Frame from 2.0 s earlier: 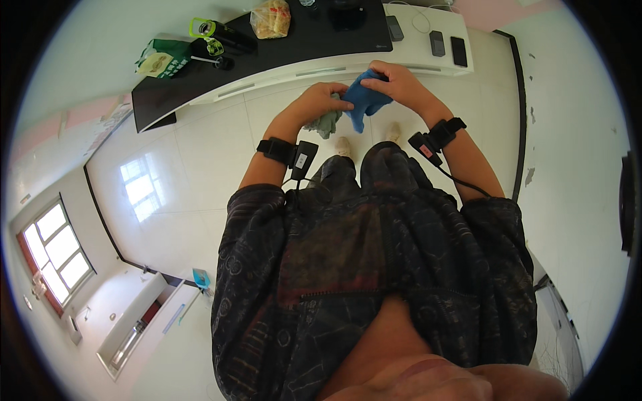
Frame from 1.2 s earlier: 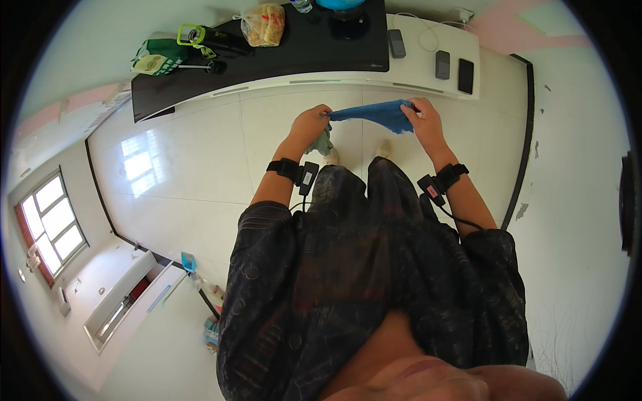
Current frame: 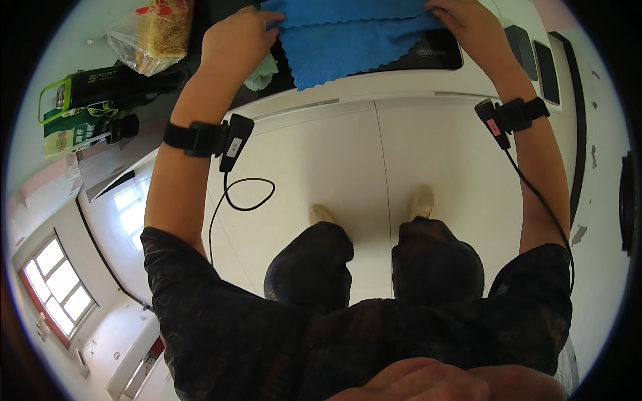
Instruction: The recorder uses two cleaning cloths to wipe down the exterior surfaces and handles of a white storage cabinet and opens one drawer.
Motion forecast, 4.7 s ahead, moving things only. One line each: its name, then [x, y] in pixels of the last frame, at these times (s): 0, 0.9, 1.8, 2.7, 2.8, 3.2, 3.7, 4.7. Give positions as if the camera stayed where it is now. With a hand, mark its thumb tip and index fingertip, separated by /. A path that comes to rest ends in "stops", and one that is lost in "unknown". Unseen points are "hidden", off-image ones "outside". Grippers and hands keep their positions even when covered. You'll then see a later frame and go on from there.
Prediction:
blue cleaning cloth: [349, 38] [365, 21] [395, 144] [375, 134] [367, 147] [374, 124] [337, 135] [287, 100]
green cleaning cloth: [261, 72] [260, 56] [358, 164] [340, 166] [338, 167] [230, 183] [253, 190] [274, 158]
left hand: [273, 31]/[274, 19] [280, 16]/[273, 2] [375, 124]/[379, 114] [349, 133]/[351, 136] [349, 135]/[351, 137] [227, 173]/[230, 143] [226, 187]/[228, 164] [264, 165]/[268, 153]
right hand: [441, 15]/[435, 7] outside [392, 114]/[371, 118] [387, 119]/[374, 116] [379, 132]/[362, 132] [386, 118]/[373, 110] [337, 132]/[335, 118] [308, 107]/[289, 111]

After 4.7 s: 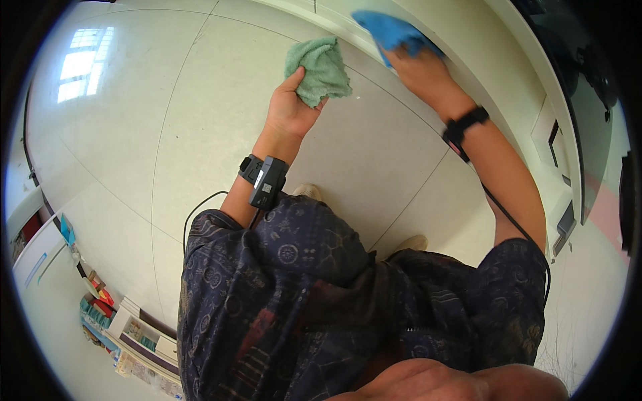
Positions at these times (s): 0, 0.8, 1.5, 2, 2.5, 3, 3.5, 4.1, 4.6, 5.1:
blue cleaning cloth: [393, 34] [353, 6] [460, 98] [497, 143] [430, 58] outside [397, 49] [466, 111] [439, 115] [374, 44]
right hand: [406, 61]/[382, 45] [344, 25]/[342, 22] [464, 120]/[452, 106] [497, 160]/[487, 137] [436, 84]/[414, 55] [341, 23]/[338, 19] [408, 76]/[386, 48] [471, 133]/[455, 111] [455, 109]/[451, 87] [322, 3]/outside

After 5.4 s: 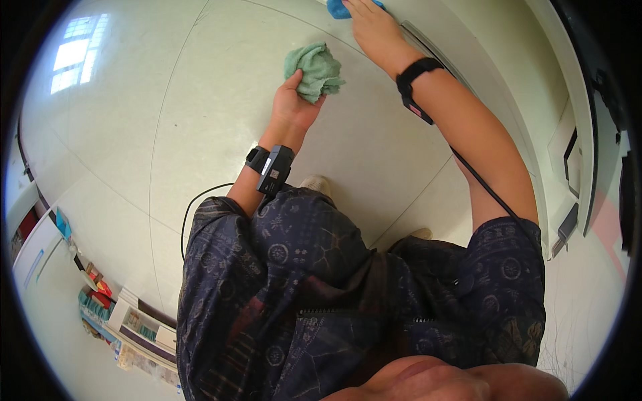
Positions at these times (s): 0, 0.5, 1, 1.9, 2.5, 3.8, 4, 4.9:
blue cleaning cloth: [343, 7] [388, 45] [428, 87] [474, 143] [355, 12] [480, 163] [486, 178] [486, 176]
green cleaning cloth: [314, 70] [315, 69] [315, 68] [318, 64] hidden outside outside [423, 69]
right hand: [363, 34]/[360, 17] [411, 71]/[407, 54] [444, 110]/[442, 95] [480, 158]/[476, 150] [386, 32]/[376, 19] [495, 169]/[490, 151] [500, 186]/[500, 169] [498, 188]/[495, 175]

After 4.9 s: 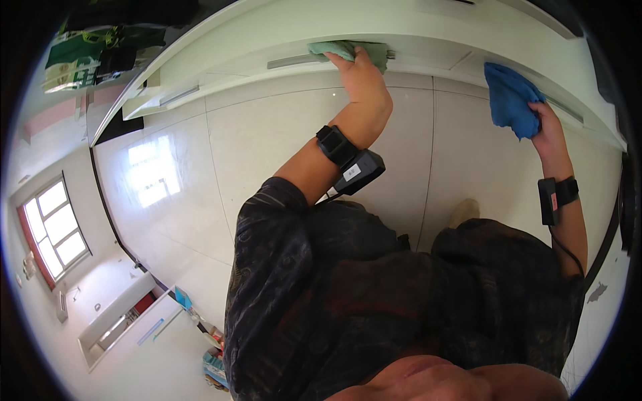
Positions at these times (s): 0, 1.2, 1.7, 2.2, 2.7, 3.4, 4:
blue cleaning cloth: [513, 99] [507, 107] [502, 107] [503, 108] [496, 104] [508, 93] [577, 114]
green cleaning cloth: [351, 53] [381, 64] [282, 67] [278, 61] [278, 58] [405, 75] [244, 81]
left hand: [361, 51]/[329, 52] [355, 61]/[359, 56] [267, 69]/[270, 62] [276, 61]/[268, 52] [297, 75]/[286, 59] [384, 80]/[400, 61] [208, 83]/[238, 56]
right hand: [530, 101]/[522, 91] [522, 109]/[515, 101] [518, 106]/[511, 98] [519, 107]/[512, 97] [513, 99]/[504, 89] [527, 91]/[517, 81] [589, 119]/[592, 115]

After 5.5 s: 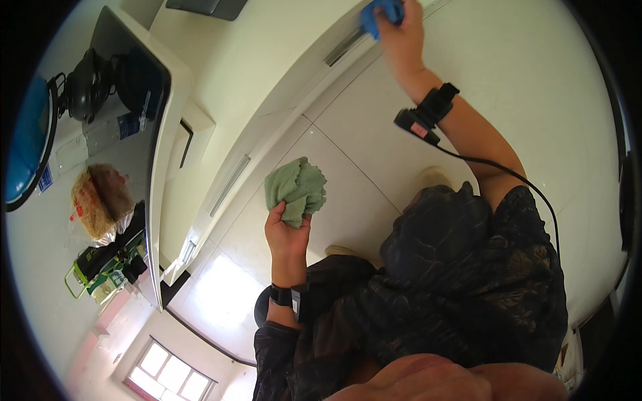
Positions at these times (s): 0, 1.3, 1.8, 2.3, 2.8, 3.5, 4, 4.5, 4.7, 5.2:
blue cleaning cloth: [380, 16] [385, 13] outside [410, 6] [343, 58] [356, 61] [413, 11] [394, 21] [361, 60] [286, 124]
right hand: [386, 17]/outside [391, 23]/[386, 11] outside [415, 1]/outside [343, 54]/[361, 41] [359, 67]/[358, 57] [429, 8]/[427, 7] [407, 4]/outside [361, 51]/[370, 42] [292, 106]/[288, 106]

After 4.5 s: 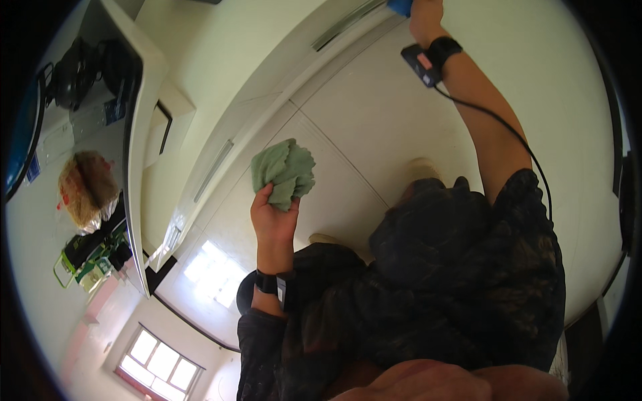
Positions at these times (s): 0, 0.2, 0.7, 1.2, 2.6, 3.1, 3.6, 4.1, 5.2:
blue cleaning cloth: [399, 6] [361, 41] [279, 101] [344, 28] [410, 48] [414, 50] [410, 58] [411, 58] [366, 94]
green cleaning cloth: [283, 172] [290, 168] [282, 175] [285, 170] [331, 46] [356, 29] [295, 91] [344, 53] [391, 120]
left hand: [269, 185]/[272, 168] [274, 178]/[278, 162] [267, 188]/[271, 171] [265, 179]/[272, 161] [320, 36]/[306, 38] [353, 19]/[342, 13] [279, 93]/[275, 90] [340, 45]/[324, 45] [353, 92]/[364, 81]
right hand: outside [362, 33]/[372, 25] [287, 82]/[283, 82] [358, 2]/outside [414, 45]/[411, 36] [419, 45]/[417, 38] [415, 53]/[412, 45] [416, 53]/[413, 45] [383, 64]/[364, 54]

